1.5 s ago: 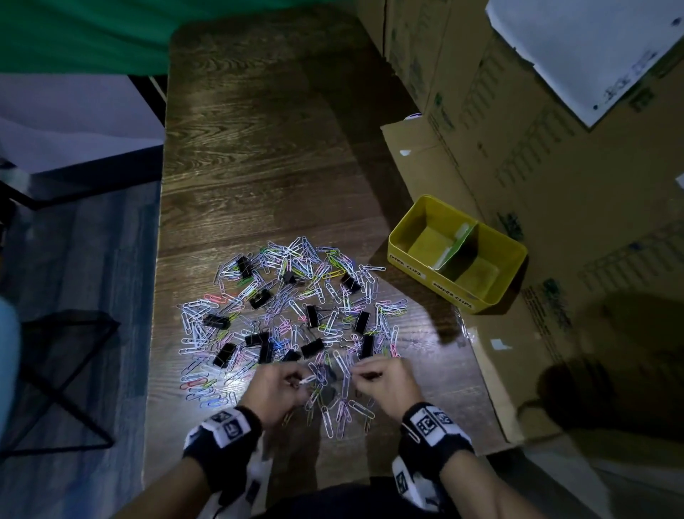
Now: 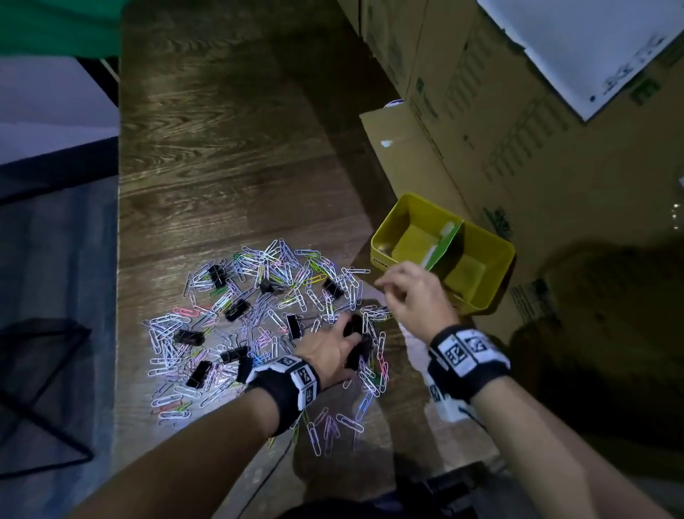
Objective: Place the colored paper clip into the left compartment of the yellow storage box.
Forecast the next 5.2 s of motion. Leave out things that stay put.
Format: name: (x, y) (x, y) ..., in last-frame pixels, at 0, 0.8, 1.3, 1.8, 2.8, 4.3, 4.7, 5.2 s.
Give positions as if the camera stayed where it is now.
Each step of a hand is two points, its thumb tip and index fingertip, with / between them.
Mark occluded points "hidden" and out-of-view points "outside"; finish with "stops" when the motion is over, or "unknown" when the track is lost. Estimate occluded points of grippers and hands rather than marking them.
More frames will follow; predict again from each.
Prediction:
bunch of colored paper clips: hidden (363, 372) (368, 367) (361, 359) (422, 248) (397, 256) stops
bunch of colored paper clips: hidden hidden hidden hidden hidden (323, 426) (337, 395) (332, 387)
left hand: (354, 373)/(357, 338) (345, 362)/(356, 324) (360, 379)/(365, 343) (344, 359)/(350, 344) (399, 208)/(404, 194) (273, 470)/(262, 468) (327, 415)/(309, 414) (318, 402)/(311, 391)
right hand: (385, 288)/(375, 282) (356, 400)/(378, 341) (373, 378)/(373, 339) (373, 367)/(371, 345) (442, 276)/(452, 252) (334, 483)/(340, 477) (350, 389)/(351, 387) (325, 426)/(343, 351)

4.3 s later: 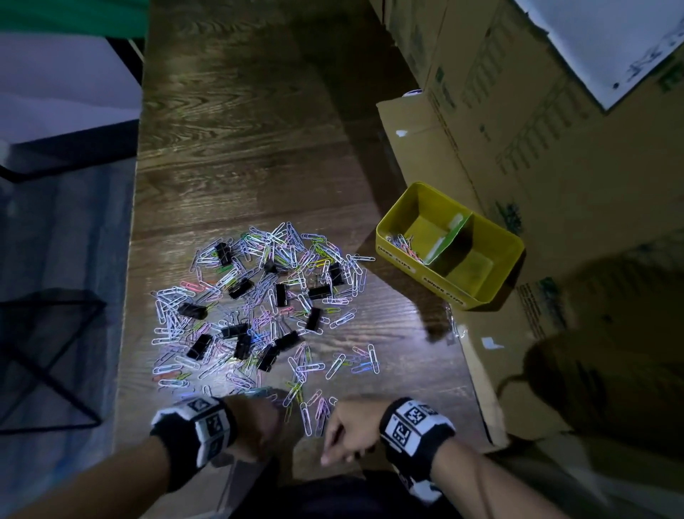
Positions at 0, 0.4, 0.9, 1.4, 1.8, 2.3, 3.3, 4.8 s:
bunch of colored paper clips: (315, 407) (331, 378) (328, 371) (328, 366) (331, 360) (340, 321) (407, 227) (402, 242)
left hand: (262, 443)/(253, 440) (319, 396)/(302, 394) (312, 383)/(306, 373) (309, 369)/(326, 350) (309, 356)/(318, 341) (305, 318)/(317, 310) (384, 237)/(395, 228) (312, 390)/(317, 362)
right hand: (322, 462)/(329, 458) (345, 373)/(346, 372) (318, 407)/(342, 336) (340, 375)/(331, 352) (339, 367)/(341, 349) (364, 337)/(371, 316) (406, 229)/(410, 216) (330, 399)/(329, 346)

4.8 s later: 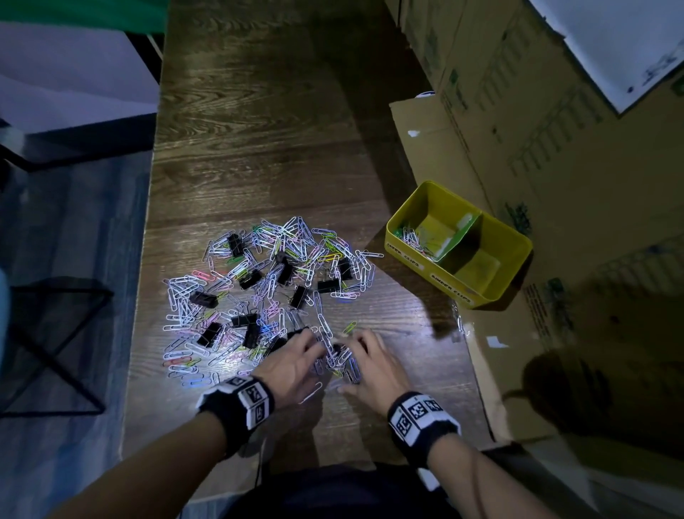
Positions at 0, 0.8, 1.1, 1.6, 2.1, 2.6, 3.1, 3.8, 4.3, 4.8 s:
few colored paper clips: (338, 358) (329, 357) (328, 348) (379, 247) (444, 192) (431, 234) hidden hidden hidden hidden
few colored paper clips: hidden hidden hidden hidden hidden (329, 376) (328, 369) (335, 365) (337, 359) (369, 310)
left hand: (319, 380)/(325, 353) (310, 380)/(322, 368) (316, 353)/(319, 354) (363, 252)/(364, 250) (417, 215)/(424, 206) (329, 326)/(344, 317) (321, 396)/(328, 351) (325, 386)/(330, 376) (318, 373)/(322, 371) (341, 316)/(338, 307)
right hand: (336, 390)/(336, 338) (357, 358)/(346, 347) (358, 354)/(347, 343) (389, 272)/(391, 265) (440, 199)/(442, 193) (377, 272)/(374, 266) (354, 398)/(340, 360) (359, 366)/(350, 358) (354, 356)/(353, 356) (387, 315)/(391, 304)

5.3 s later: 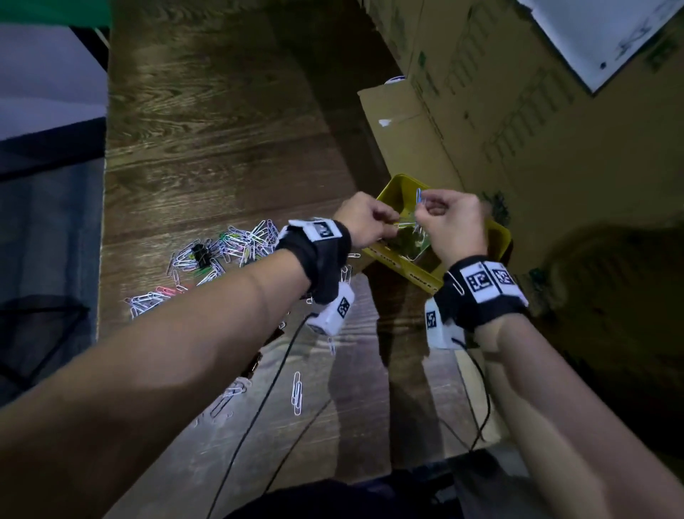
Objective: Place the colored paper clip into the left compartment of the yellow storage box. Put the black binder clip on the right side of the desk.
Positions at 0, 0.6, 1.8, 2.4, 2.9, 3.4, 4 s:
black binder clip: (318, 275) (318, 275) (383, 296) (373, 295) (386, 294) (403, 297) (418, 312)
few colored paper clips: (415, 212) (401, 228) hidden hidden hidden hidden hidden
bunch of colored paper clips: hidden hidden (324, 269) (335, 301) (339, 307) (343, 300) (332, 323)
left hand: (396, 233)/(399, 219) (319, 297)/(317, 261) (290, 255)/(305, 225) (346, 307)/(345, 274) (339, 303)/(339, 299) (339, 289)/(355, 261) (322, 324)/(345, 296)
right hand: (419, 205)/(419, 194) (343, 252)/(328, 246) (379, 303)/(382, 295) (366, 310)/(375, 286) (378, 308)/(382, 290) (397, 302)/(403, 287) (361, 351)/(361, 335)

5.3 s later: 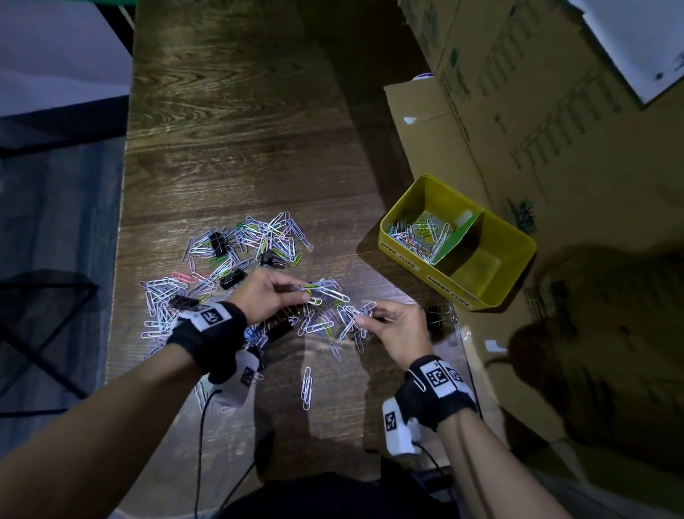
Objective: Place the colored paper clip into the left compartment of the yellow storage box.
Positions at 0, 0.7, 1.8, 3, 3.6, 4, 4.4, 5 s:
bunch of colored paper clips: (342, 307) (434, 218) (419, 235) hidden hidden hidden hidden hidden
few colored paper clips: hidden hidden (318, 319) (341, 327) (327, 329) (325, 326) (352, 276) (443, 190)
left hand: (310, 300)/(314, 291) (392, 210)/(396, 206) (288, 298)/(303, 283) (327, 306)/(354, 273) (321, 337)/(327, 325) (316, 329)/(316, 320) (339, 275)/(341, 261) (399, 221)/(427, 201)
right hand: (356, 320)/(361, 312) (440, 228)/(459, 205) (330, 317)/(318, 281) (341, 353)/(367, 293) (352, 344)/(344, 330) (358, 339)/(347, 326) (383, 301)/(381, 291) (447, 202)/(444, 197)

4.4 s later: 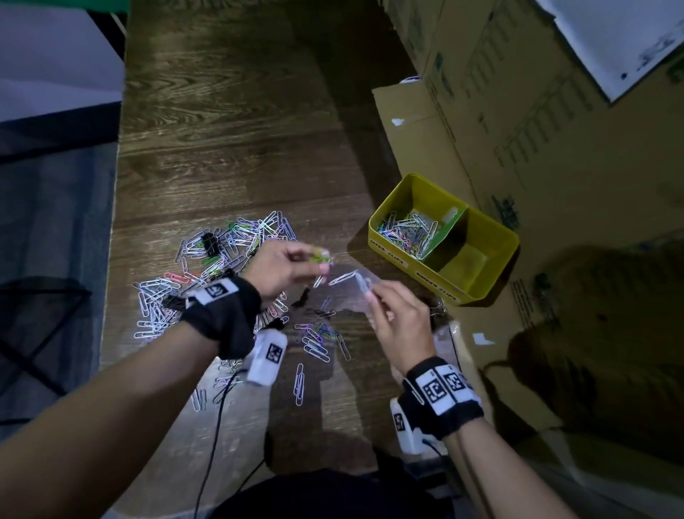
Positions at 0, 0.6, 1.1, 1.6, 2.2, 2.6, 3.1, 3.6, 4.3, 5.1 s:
few colored paper clips: (342, 272) (428, 188) (416, 210) (406, 230) hidden hidden hidden hidden hidden hidden
few colored paper clips: (318, 341) (318, 341) (318, 341) (314, 358) (306, 369) (309, 359) (314, 352) (331, 305) (401, 232) (401, 232)
left hand: (329, 271)/(330, 257) (387, 218)/(414, 198) (319, 283)/(337, 286) (311, 374)/(324, 335) (297, 399)/(307, 370) (303, 368)/(303, 369) (304, 364)/(301, 359) (319, 304)/(316, 296) (387, 221)/(395, 211) (302, 374)/(311, 347)
right hand: (372, 296)/(370, 285) (432, 198)/(430, 194) (389, 222)/(386, 210) (310, 390)/(337, 335) (306, 388)/(309, 357) (320, 367)/(314, 361) (318, 359)/(316, 346) (337, 313)/(337, 297) (407, 214)/(416, 200) (316, 372)/(318, 354)

